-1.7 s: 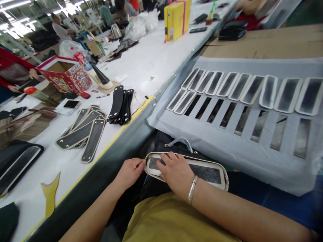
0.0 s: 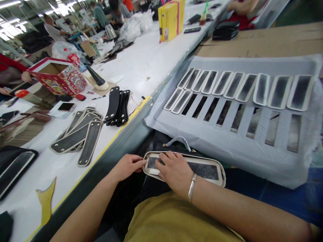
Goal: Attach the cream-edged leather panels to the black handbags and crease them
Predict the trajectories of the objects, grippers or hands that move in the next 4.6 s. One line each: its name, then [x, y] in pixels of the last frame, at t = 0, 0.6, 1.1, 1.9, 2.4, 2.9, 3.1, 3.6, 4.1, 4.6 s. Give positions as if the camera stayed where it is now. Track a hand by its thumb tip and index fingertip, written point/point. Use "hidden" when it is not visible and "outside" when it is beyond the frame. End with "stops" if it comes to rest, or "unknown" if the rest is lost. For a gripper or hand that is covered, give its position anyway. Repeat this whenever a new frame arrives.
left hand: [147, 161]/[147, 166] [146, 160]/[144, 170] [146, 160]/[145, 169] [143, 157]/[148, 164] [145, 157]/[149, 165] [146, 161]/[144, 172] [147, 162]/[145, 171] [142, 156]/[145, 163] [146, 158]/[145, 160] [150, 161]/[149, 156]

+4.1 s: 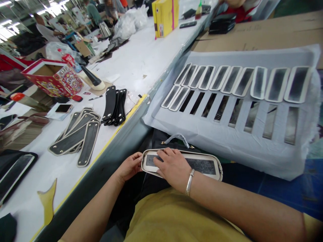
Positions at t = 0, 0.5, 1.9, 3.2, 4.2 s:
black handbag with cream-edged panel: [180, 166] [179, 166] [174, 168] [169, 166] [169, 166]
left hand: [144, 157]/[143, 158] [147, 158]/[146, 154] [170, 170]/[173, 167] [202, 179]/[208, 176] [201, 178]/[207, 179]
right hand: [157, 169]/[156, 162] [157, 169]/[156, 163] [190, 175]/[189, 168] [219, 179]/[212, 168] [223, 174]/[229, 183]

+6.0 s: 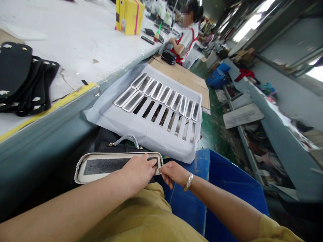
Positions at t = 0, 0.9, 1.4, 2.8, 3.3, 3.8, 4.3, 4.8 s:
right hand: [160, 172]/[164, 179] [159, 165]/[163, 174] [161, 165]/[166, 171] [159, 165]/[164, 170] [159, 162]/[162, 169] [161, 167]/[162, 169] [162, 162]/[162, 169] [160, 162]/[162, 168]

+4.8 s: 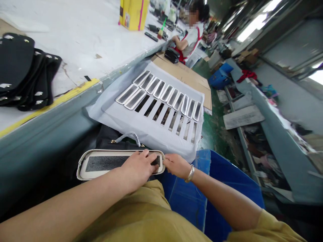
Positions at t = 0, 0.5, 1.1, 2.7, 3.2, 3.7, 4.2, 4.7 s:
black handbag with cream-edged panel: [121, 164] [122, 165] [122, 164] hidden [125, 169] [128, 163] [132, 162] [132, 163]

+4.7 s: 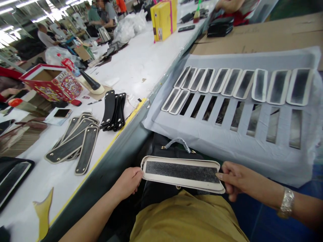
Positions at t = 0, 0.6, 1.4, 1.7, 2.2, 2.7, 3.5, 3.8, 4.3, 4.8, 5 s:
black handbag with cream-edged panel: [180, 175] [180, 174] [178, 173] [176, 173] [175, 173] [176, 178] [175, 177] [175, 179] [176, 180] [176, 178] [177, 176]
left hand: [145, 173]/[140, 182] [143, 165]/[140, 167] [147, 167]/[140, 167] [147, 166]/[139, 166] [147, 165]/[139, 165] [147, 170]/[142, 173] [144, 168]/[138, 172] [148, 169]/[139, 169] [142, 167]/[138, 171] [145, 164]/[140, 169] [146, 163]/[140, 168]
right hand: [212, 173]/[224, 178] [212, 173]/[224, 179] [209, 174]/[223, 179] [208, 172]/[222, 178] [210, 171]/[221, 176] [217, 177]/[226, 182] [212, 179]/[225, 180] [212, 181]/[224, 180] [212, 180]/[226, 181] [211, 177]/[224, 179] [210, 176]/[223, 178]

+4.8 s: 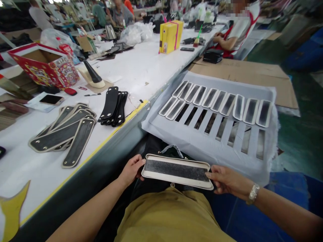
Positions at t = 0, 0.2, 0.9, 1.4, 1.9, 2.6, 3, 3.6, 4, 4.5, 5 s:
left hand: [146, 159]/[140, 164] [148, 158]/[141, 163] [146, 165]/[140, 164] [147, 166]/[139, 168] [146, 166]/[140, 168] [145, 164]/[139, 168] [145, 164]/[140, 167] [146, 167]/[139, 168] [145, 165]/[139, 167] stops
right hand: [205, 172]/[213, 176] [204, 172]/[212, 175] [205, 173]/[213, 177] [215, 178]/[216, 178] [212, 178]/[216, 176] [210, 177]/[213, 175] [208, 176]/[213, 175] [210, 178]/[215, 177] [208, 177]/[211, 175] [209, 177]/[214, 177] [207, 167]/[216, 169]

